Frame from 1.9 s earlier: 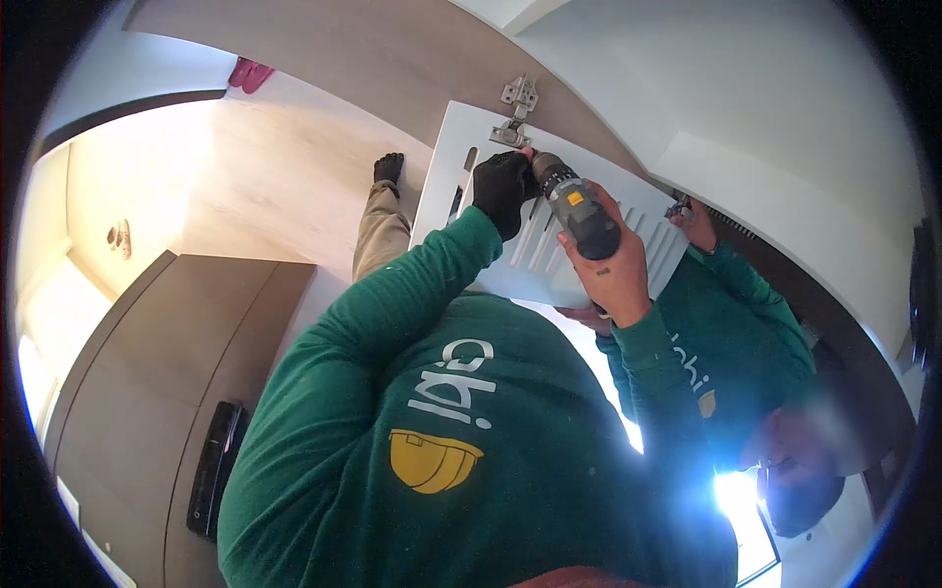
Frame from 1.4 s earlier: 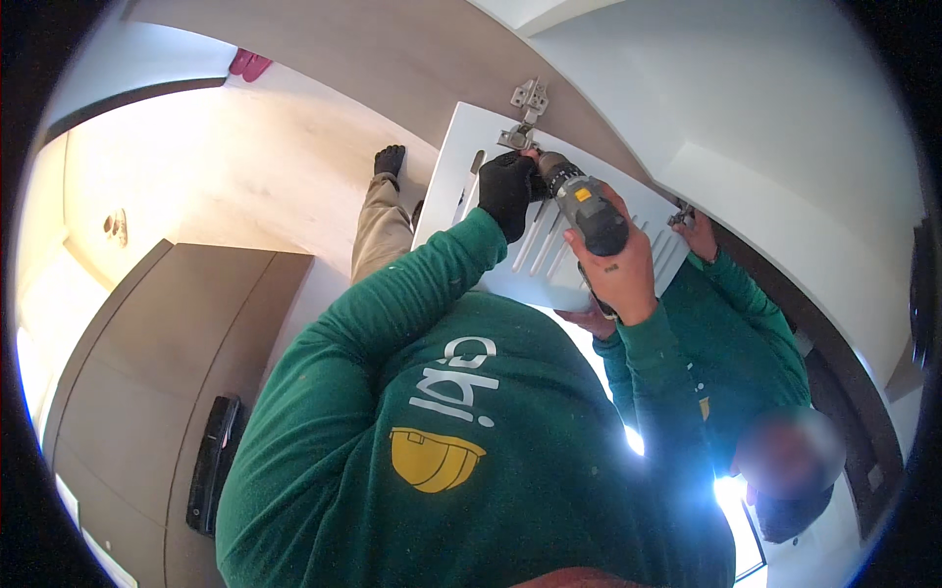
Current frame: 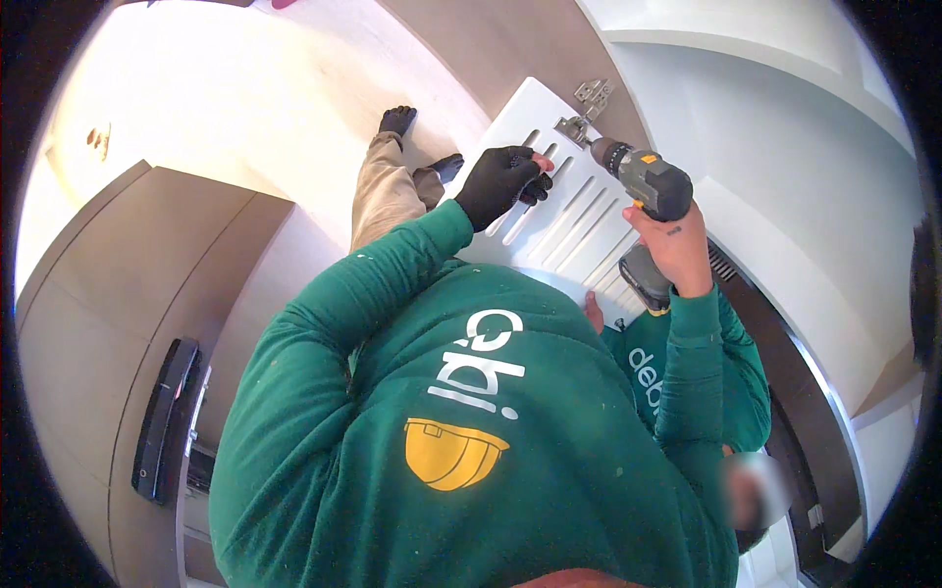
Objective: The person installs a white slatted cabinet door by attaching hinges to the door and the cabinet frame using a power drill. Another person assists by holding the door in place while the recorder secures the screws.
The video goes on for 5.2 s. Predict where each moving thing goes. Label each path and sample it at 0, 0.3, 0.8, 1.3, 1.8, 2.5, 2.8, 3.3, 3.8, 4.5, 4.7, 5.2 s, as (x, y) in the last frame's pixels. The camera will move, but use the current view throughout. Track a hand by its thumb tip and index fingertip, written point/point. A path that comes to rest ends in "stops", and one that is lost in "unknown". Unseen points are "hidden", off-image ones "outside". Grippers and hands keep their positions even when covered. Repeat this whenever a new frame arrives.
gray and yellow cordless drill: (648, 179) (647, 181) (647, 175) (645, 183) (648, 182) (645, 177) (634, 179) (633, 195) (631, 278) (631, 282) (636, 280) (617, 259)
left hand: (540, 163)/(549, 171) (541, 162)/(550, 170) (544, 167)/(552, 172) (545, 168)/(549, 172) (553, 158)/(565, 117) (544, 138)/(561, 105) (517, 55)/(513, 16) outside outside (575, 159)/(576, 180) (568, 158)/(567, 175) (545, 152)/(550, 159)
right hand: (630, 215)/(642, 197) (632, 216)/(643, 197) (644, 211)/(650, 177) (645, 215)/(652, 161) (646, 215)/(654, 162) (649, 213)/(654, 160) (644, 214)/(658, 159) (640, 218)/(649, 169) (602, 286)/(619, 268) (597, 301)/(617, 271) (603, 302)/(620, 271) (590, 280)/(630, 232)

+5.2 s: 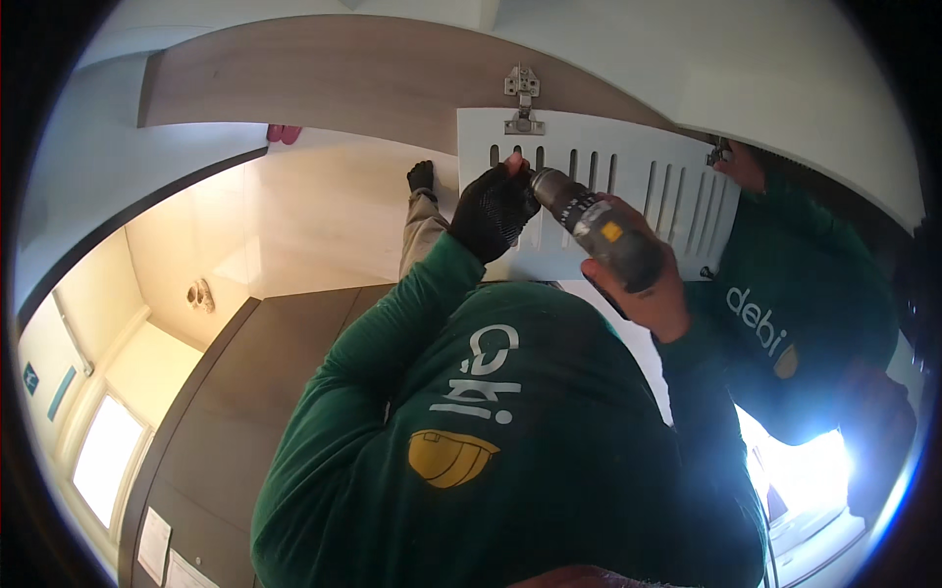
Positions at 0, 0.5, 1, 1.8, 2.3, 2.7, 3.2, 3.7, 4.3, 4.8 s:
gray and yellow cordless drill: (603, 234) (549, 189) (548, 176) (559, 136) (575, 136) (570, 142) (580, 141) (571, 144) (537, 152) (612, 282)
left hand: (512, 170)/(524, 170) (519, 146)/(526, 141) (503, 139)/(519, 139) (471, 168)/(500, 175) (467, 169)/(496, 175) (469, 170)/(499, 177) (432, 168)/(461, 177) (317, 134)/(339, 125) (234, 59)/(231, 64) (267, 60)/(273, 51)
right hand: (587, 266)/(602, 201) (567, 222)/(558, 147) (556, 201)/(552, 139) (564, 173)/(562, 121) (576, 176)/(580, 139) (576, 178)/(572, 123) (590, 175)/(584, 118) (593, 169)/(575, 109) (551, 177)/(539, 125) (578, 303)/(604, 279)

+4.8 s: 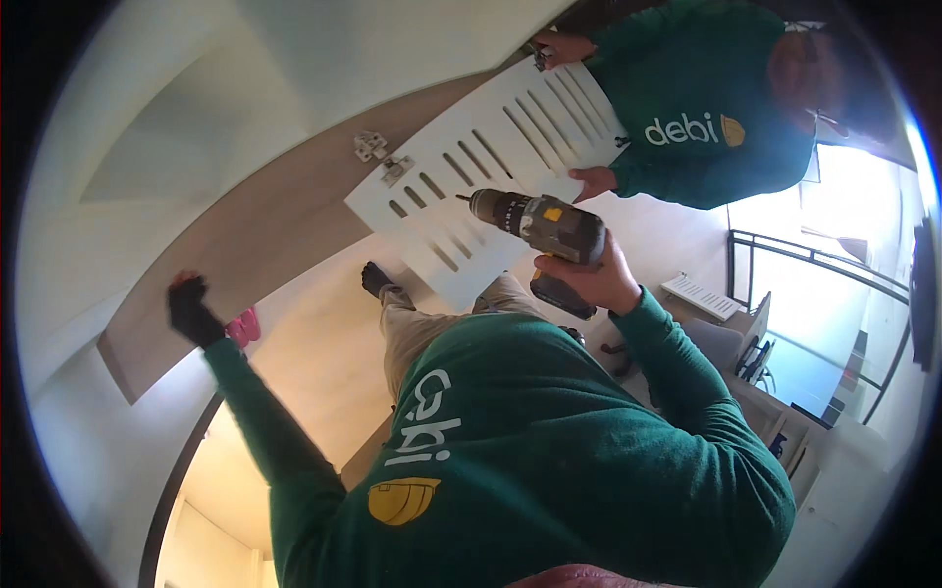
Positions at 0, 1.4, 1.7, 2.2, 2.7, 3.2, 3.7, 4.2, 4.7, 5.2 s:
gray and yellow cordless drill: (551, 228) (663, 132) (664, 113) (652, 100) (618, 76) (596, 71) (580, 46) stops
left hand: (186, 287)/(185, 277) (570, 96)/(575, 103) (570, 99)/(572, 105) (563, 85)/(566, 89) (569, 88)/(561, 76) (553, 86)/(546, 80) (521, 73)/(540, 73) (525, 90)/(543, 94) stops
right hand: (541, 266)/(544, 231) (659, 160)/(652, 135) (664, 135)/(654, 120) (652, 122)/(644, 108) (620, 100)/(616, 81) (603, 91)/(598, 68) (588, 68)/(586, 59) (596, 65)/(593, 55) stops

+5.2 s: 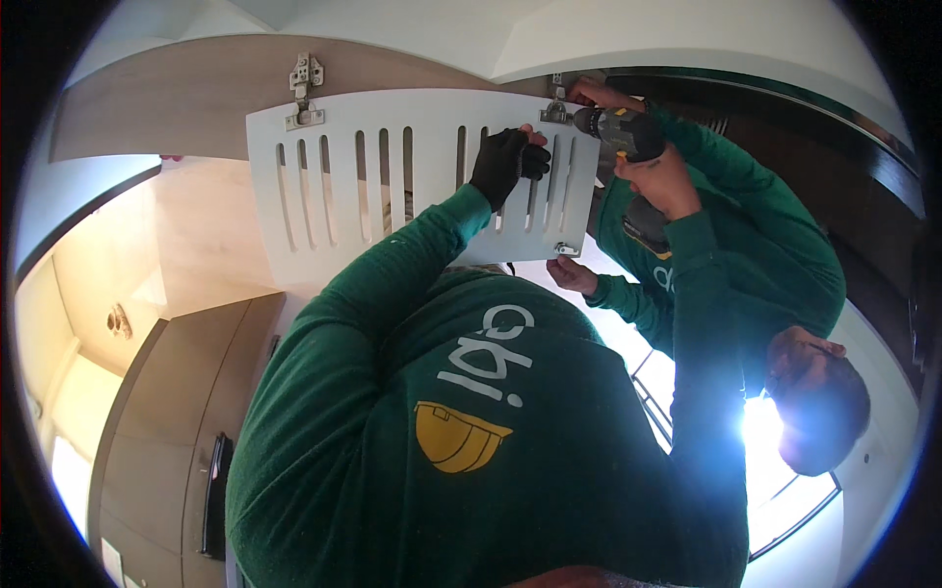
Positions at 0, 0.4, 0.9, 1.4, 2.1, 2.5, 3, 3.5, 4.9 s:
gray and yellow cordless drill: (627, 132) (624, 131) (628, 128) (662, 258) (593, 409) (610, 427) (623, 451) (634, 459) (612, 488)
left hand: (524, 126)/(543, 145) (527, 127)/(543, 145) (541, 120)/(528, 98) (546, 134)/(562, 114) (491, 135)/(484, 118) (605, 304)/(599, 296) (697, 345)/(697, 338) (677, 361)/(677, 355) (541, 513)/(539, 513)
right hand: (616, 162)/(624, 151) (616, 162)/(623, 150) (620, 162)/(626, 141) (636, 282)/(643, 259) (575, 420)/(601, 404) (599, 431)/(615, 424) (623, 450)/(622, 453) (637, 458)/(632, 460) (617, 487)/(608, 487)

